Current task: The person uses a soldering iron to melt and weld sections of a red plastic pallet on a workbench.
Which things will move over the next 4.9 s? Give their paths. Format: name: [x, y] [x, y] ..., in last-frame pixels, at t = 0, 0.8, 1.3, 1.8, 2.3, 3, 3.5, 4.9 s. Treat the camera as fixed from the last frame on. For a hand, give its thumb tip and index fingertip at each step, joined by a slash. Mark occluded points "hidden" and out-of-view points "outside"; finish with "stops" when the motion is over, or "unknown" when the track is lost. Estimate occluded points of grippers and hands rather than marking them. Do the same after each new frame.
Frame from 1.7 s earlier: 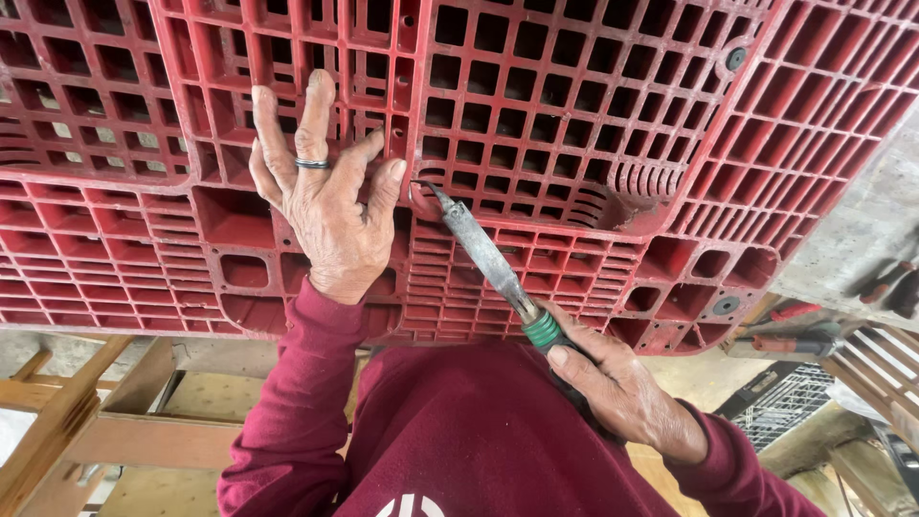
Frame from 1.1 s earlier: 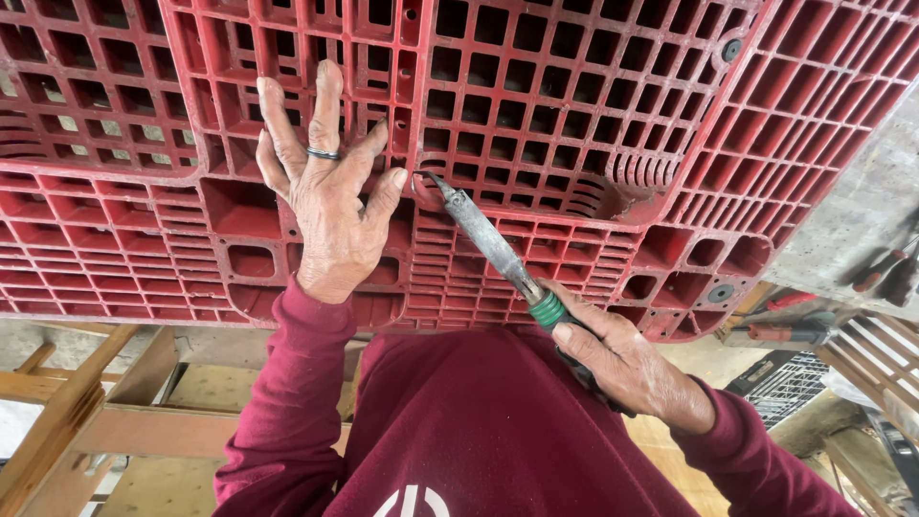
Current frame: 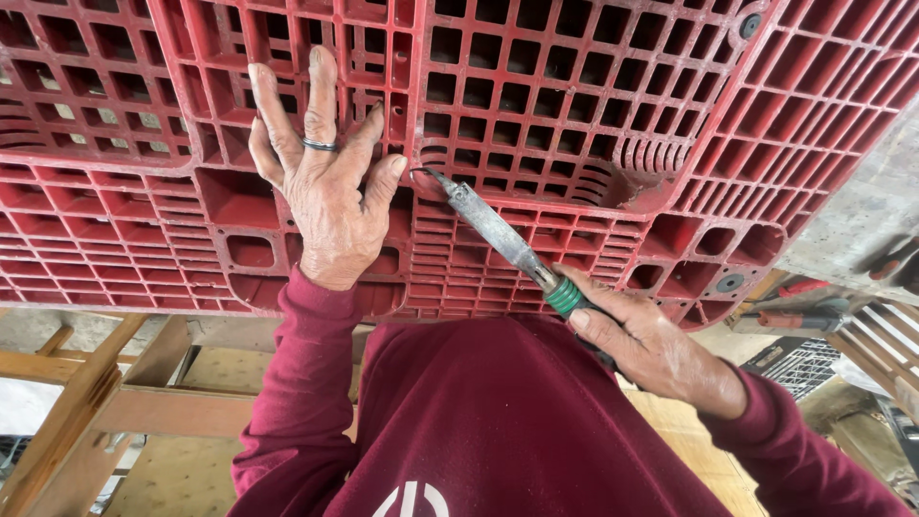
left hand: [407, 153]/[381, 120] [404, 152]/[383, 119] [405, 150]/[383, 119] [405, 150]/[378, 119] [403, 146]/[379, 121] [452, 81]/outside [444, 81]/outside unknown
right hand: [580, 319]/[563, 265] [599, 310]/[577, 248] [590, 311]/[575, 249] [582, 324]/[560, 276] [596, 313]/[567, 266] [598, 311]/[571, 253] [593, 310]/[571, 255] [561, 333]/[582, 289]

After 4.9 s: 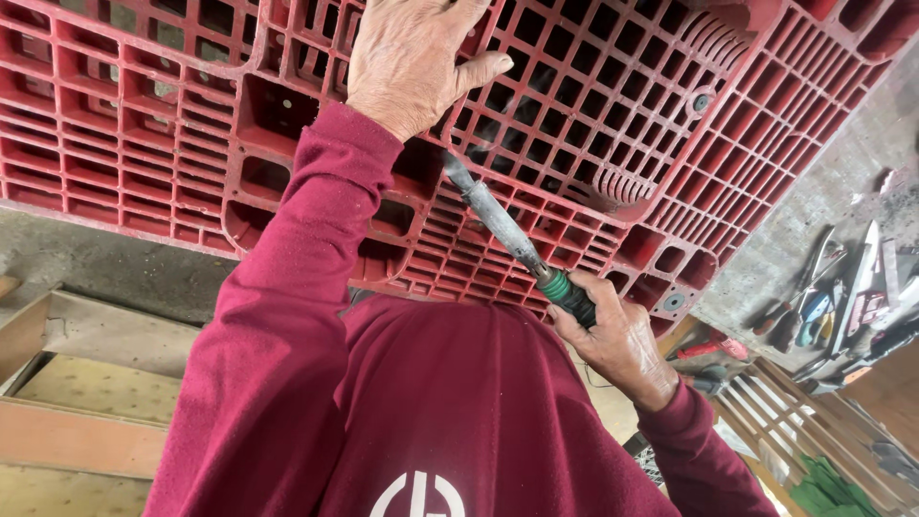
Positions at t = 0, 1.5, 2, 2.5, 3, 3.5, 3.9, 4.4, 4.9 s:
soldering iron with green and black handle: [537, 267] [570, 221] [580, 198] [585, 252] [542, 260] [534, 261] [534, 262] [559, 254] [578, 231]
right hand: [556, 313]/[578, 273] [599, 261]/[621, 243] [614, 231]/[632, 213] [612, 308]/[596, 281] [573, 307]/[557, 255] [564, 303]/[549, 255] [564, 303]/[546, 258] [577, 307]/[577, 251] [624, 291]/[615, 227]

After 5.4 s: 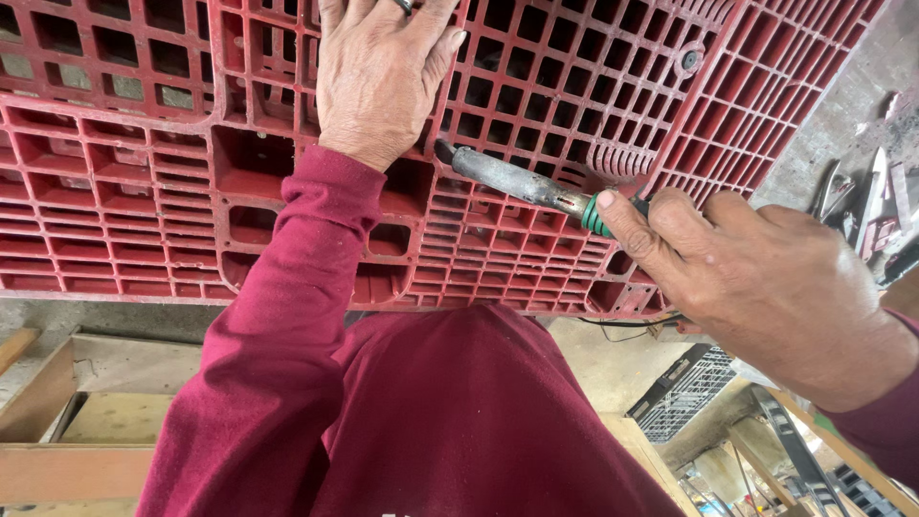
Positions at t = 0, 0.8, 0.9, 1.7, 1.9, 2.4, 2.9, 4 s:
soldering iron with green and black handle: [570, 204] [562, 205] [555, 202] [564, 196] [550, 193] [529, 185] [538, 195] [564, 185]
right hand: [680, 261]/[617, 199] [665, 261]/[615, 201] [642, 279]/[603, 205] [692, 278]/[624, 200] [660, 264]/[604, 205] [662, 242]/[577, 200] [671, 269]/[587, 228] [677, 263]/[631, 193]

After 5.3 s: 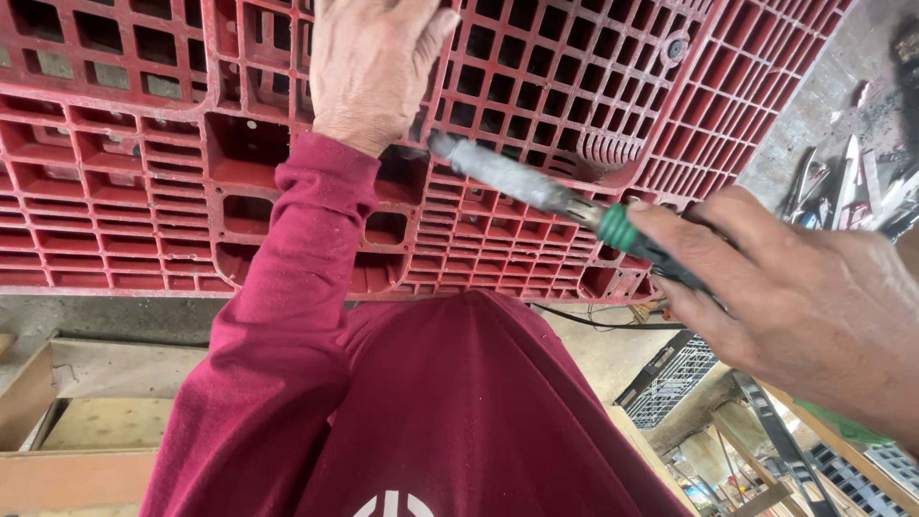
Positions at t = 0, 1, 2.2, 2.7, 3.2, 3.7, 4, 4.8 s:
soldering iron with green and black handle: [583, 213] [528, 253] [565, 208] [558, 191] [561, 195] [573, 228] [558, 229] [554, 239]
left hand: [444, 14]/outside [435, 21]/[422, 15] [434, 22]/outside [433, 21]/outside [433, 20]/outside [423, 17]/outside [423, 19]/outside [390, 48]/[399, 18]
right hand: [675, 305]/[648, 231] [563, 302]/[546, 300] [642, 251]/[592, 219] [678, 232]/[602, 206] [685, 267]/[620, 218] [621, 284]/[605, 232] [609, 279]/[590, 230] [589, 292]/[573, 255]

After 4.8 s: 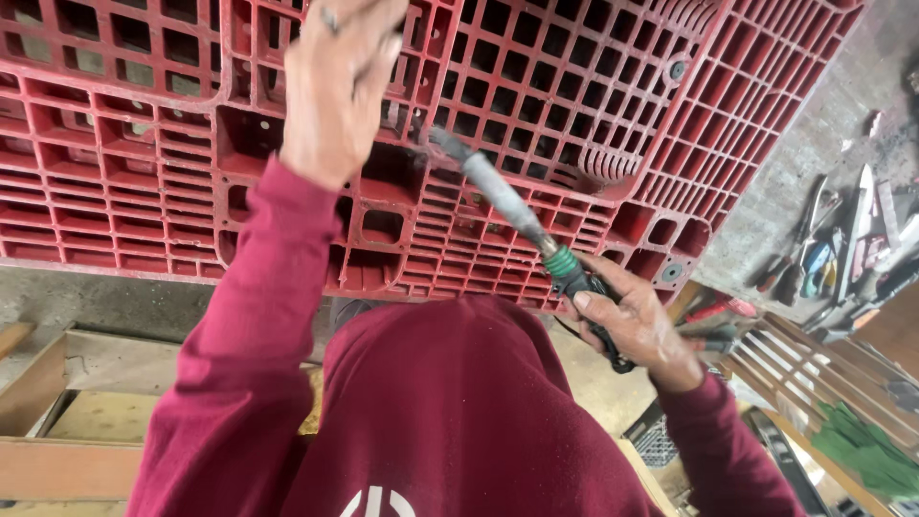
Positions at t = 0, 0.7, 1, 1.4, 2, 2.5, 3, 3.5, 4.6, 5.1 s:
soldering iron with green and black handle: [544, 243] [559, 183] [568, 182] [573, 187] [578, 186] [544, 173] [540, 176] [545, 173] [568, 131] [559, 98]
left hand: [386, 48]/[395, 21] [432, 169]/[440, 122] [434, 191]/[421, 132] [377, 108]/[343, 124] [450, 72]/[427, 24] [456, 68]/[403, 12] stops
right hand: [577, 297]/[564, 260] [553, 244]/[548, 223] [564, 240]/[556, 215] [577, 242]/[563, 217] [624, 219]/[594, 195] [589, 175]/[559, 180] [587, 175]/[553, 182] [591, 174]/[553, 177] [653, 138]/[596, 115] [648, 83]/[585, 80]

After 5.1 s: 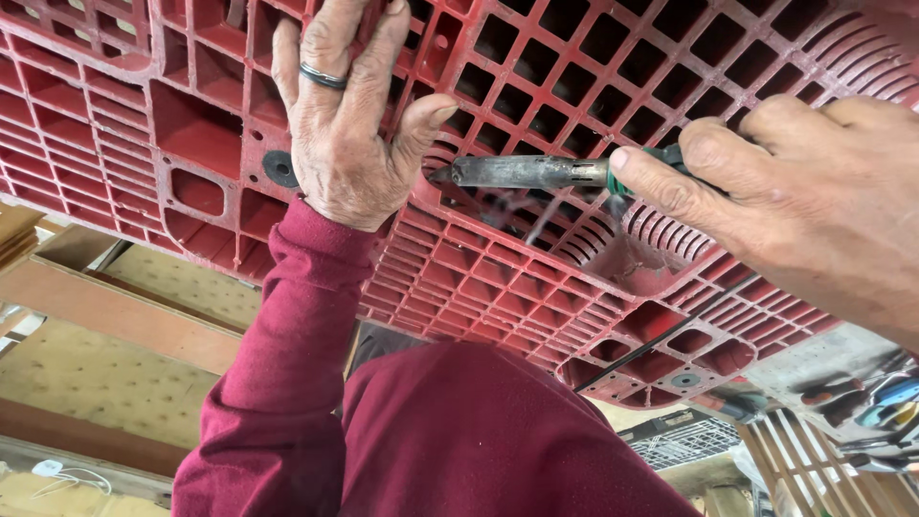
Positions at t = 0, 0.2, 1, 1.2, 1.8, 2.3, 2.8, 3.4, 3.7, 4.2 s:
soldering iron with green and black handle: [592, 172] [577, 145] [565, 120] [560, 119] [561, 119] [595, 110] [594, 248] [568, 248] [564, 250] [571, 238]
left hand: [453, 103]/[396, 10] [455, 104]/[397, 7] [432, 124]/[412, 33] [437, 123]/[415, 41] [448, 120]/[418, 43] [442, 111]/[417, 39] [441, 109]/[419, 39] [382, 175]/[362, 112] [426, 229]/[353, 169] [428, 228]/[359, 166]
right hand: [722, 197]/[634, 161] [700, 169]/[615, 129] [674, 117]/[594, 98] [662, 108]/[589, 93] [654, 121]/[578, 102] [705, 129]/[648, 87] [642, 295]/[618, 251] [622, 271]/[580, 252] [621, 266]/[578, 248] [625, 258]/[588, 239]

